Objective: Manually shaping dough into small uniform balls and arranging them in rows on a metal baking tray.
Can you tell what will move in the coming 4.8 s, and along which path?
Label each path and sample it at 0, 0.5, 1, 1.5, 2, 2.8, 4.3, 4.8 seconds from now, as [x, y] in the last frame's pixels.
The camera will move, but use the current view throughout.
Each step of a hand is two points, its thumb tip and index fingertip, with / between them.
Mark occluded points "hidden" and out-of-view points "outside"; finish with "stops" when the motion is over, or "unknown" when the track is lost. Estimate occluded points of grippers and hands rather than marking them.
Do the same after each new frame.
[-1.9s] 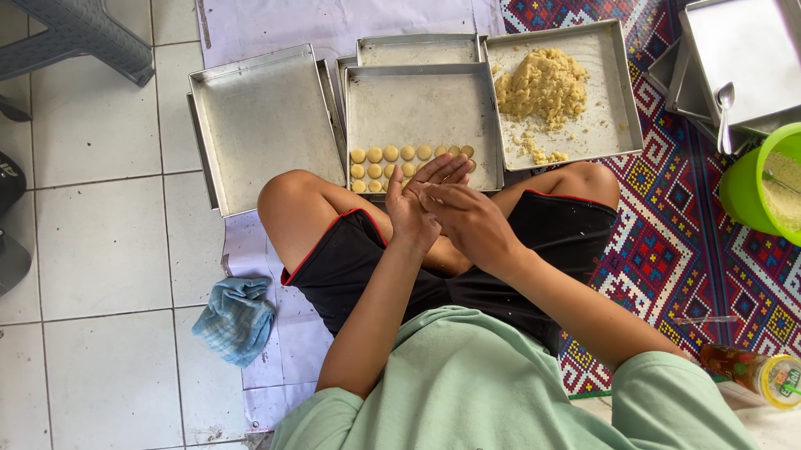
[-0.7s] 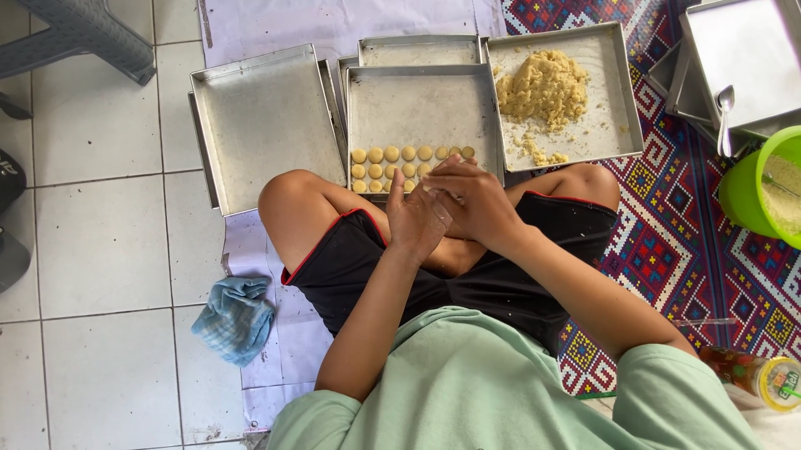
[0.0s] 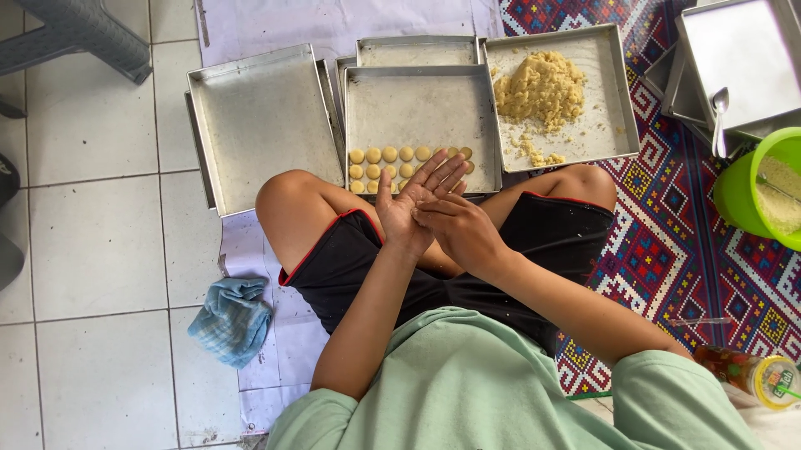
left hand: [378, 170]/[442, 150] [373, 168]/[436, 147] [382, 168]/[454, 154] [371, 174]/[432, 143] [371, 176]/[429, 143] [367, 180]/[414, 141] [391, 176]/[436, 156] [379, 182]/[413, 203]
right hand: [427, 217]/[413, 215] [439, 218]/[424, 205] [432, 214]/[422, 207] [416, 223]/[422, 191] [421, 223]/[414, 215] [418, 230]/[408, 204] [425, 225]/[414, 223] [540, 144]/[540, 136]

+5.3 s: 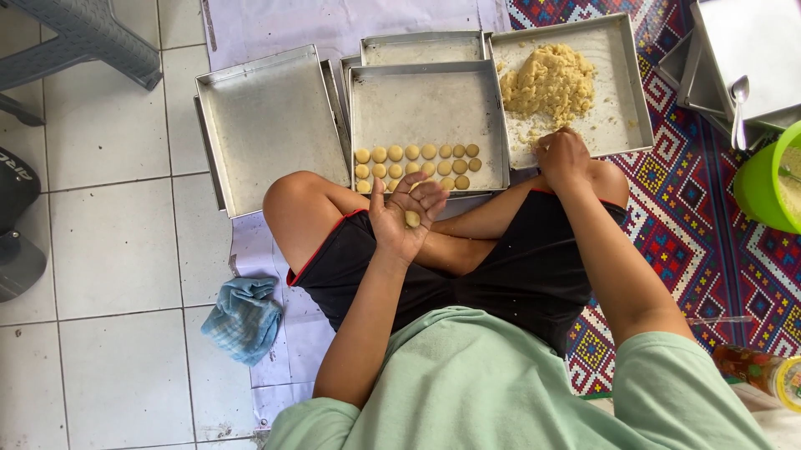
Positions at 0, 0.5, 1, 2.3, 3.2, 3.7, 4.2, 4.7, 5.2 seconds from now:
small yellow dough ball: [412, 219] [421, 213] [423, 215] [429, 205] [428, 207] [423, 211] [429, 213] [431, 211] [428, 217]
left hand: [372, 179]/[419, 175] [379, 170]/[426, 162] [382, 173]/[427, 166] [389, 166]/[433, 157] [384, 170]/[431, 155] [380, 170]/[429, 154] [392, 162]/[453, 149] [392, 166]/[449, 151] [389, 165]/[458, 152]
right hand: [539, 150]/[540, 146] [539, 149]/[540, 140] [532, 150]/[534, 135] [515, 146]/[510, 136] [435, 221]/[424, 208] [433, 216]/[416, 207] [440, 218]/[427, 208] [446, 218]/[439, 200] [453, 218]/[427, 206]

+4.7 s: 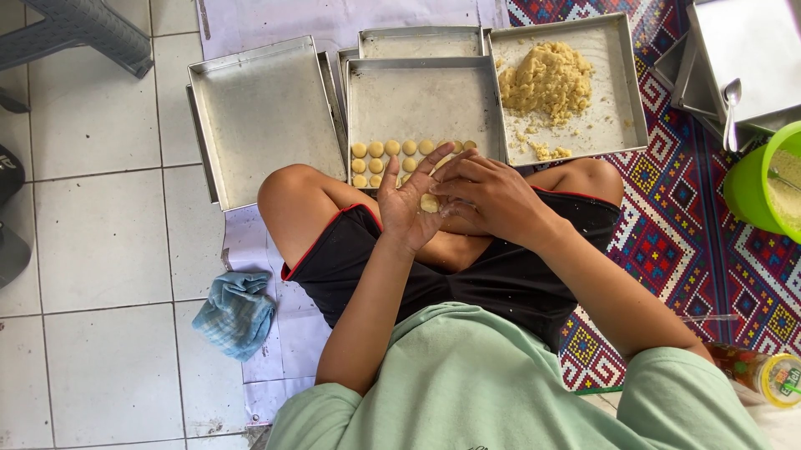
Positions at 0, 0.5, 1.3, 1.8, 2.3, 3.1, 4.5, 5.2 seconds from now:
small yellow dough ball: [429, 202] [425, 209] [427, 202] [417, 202] [412, 207] [417, 221] [413, 230] [412, 233]
left hand: [390, 157]/[448, 143] [387, 156]/[457, 143] [384, 157]/[444, 140] [380, 161]/[440, 142] [381, 166]/[436, 150] [378, 177]/[431, 161] [382, 188]/[430, 176] [375, 188]/[428, 175]
right hand: [444, 210]/[437, 192] [451, 210]/[425, 197] [432, 210]/[424, 194] [422, 214]/[414, 210] [422, 217]/[410, 213] [428, 233]/[414, 222] [421, 245]/[409, 234] [422, 243]/[407, 237]

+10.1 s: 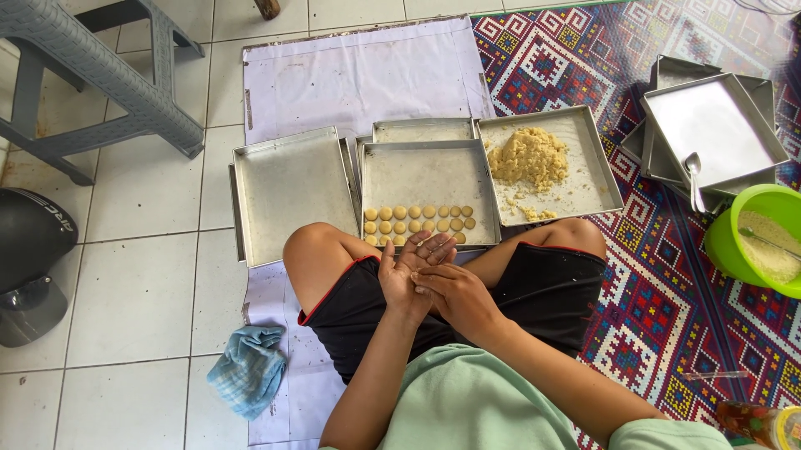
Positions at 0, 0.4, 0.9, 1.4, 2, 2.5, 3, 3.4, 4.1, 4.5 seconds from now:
small yellow dough ball: [418, 283] [419, 281] [417, 280] [418, 280] [419, 281] hidden hidden hidden [417, 241] hidden
left hand: [384, 240]/[426, 232] [388, 240]/[430, 233] [385, 239]/[426, 231] [387, 240]/[429, 233] [389, 242]/[431, 236] [378, 242]/[419, 230] [383, 241]/[428, 222] [375, 230]/[420, 208] [366, 212]/[413, 183] [370, 214]/[418, 186]
right hand: [425, 289]/[415, 282] [423, 290]/[416, 280] [423, 289]/[414, 281] [425, 290]/[417, 283] [424, 291]/[417, 283] [416, 312]/[407, 279] [410, 329]/[409, 276] [407, 317]/[407, 263] [409, 290]/[413, 236] [406, 282]/[411, 231]

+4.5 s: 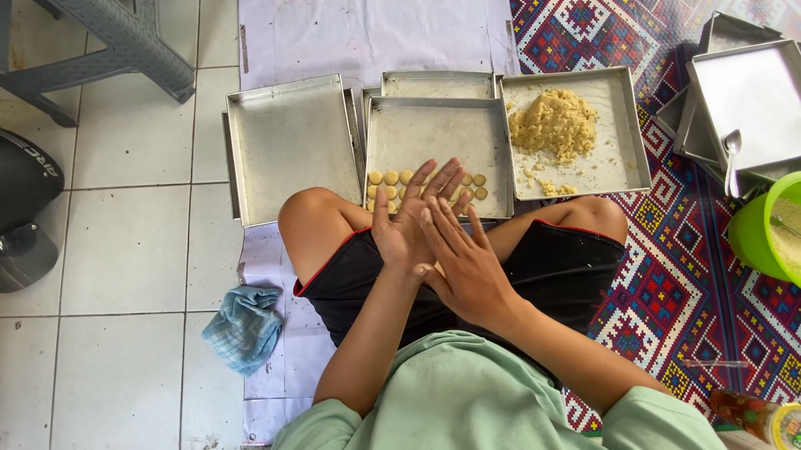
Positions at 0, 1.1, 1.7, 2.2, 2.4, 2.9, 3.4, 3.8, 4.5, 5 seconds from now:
small yellow dough ball: hidden hidden [430, 225] [430, 227] [429, 228] [429, 229] [425, 236] [428, 230] [418, 227] [412, 226]
left hand: [377, 189]/[431, 160] [388, 193]/[442, 165] [376, 191]/[426, 154] [371, 194]/[420, 157] [387, 202]/[437, 169] [374, 201]/[425, 165] [372, 199]/[423, 162] [377, 197]/[427, 160] [381, 198]/[432, 163] [360, 193]/[409, 156]
right hand: [413, 269]/[421, 213] [405, 282]/[411, 221] [420, 275]/[427, 219] [411, 295]/[416, 238] [405, 282]/[413, 225] [413, 277]/[423, 222] [414, 290]/[423, 232] [416, 283]/[426, 228] [411, 275]/[419, 222] [430, 272]/[432, 218]

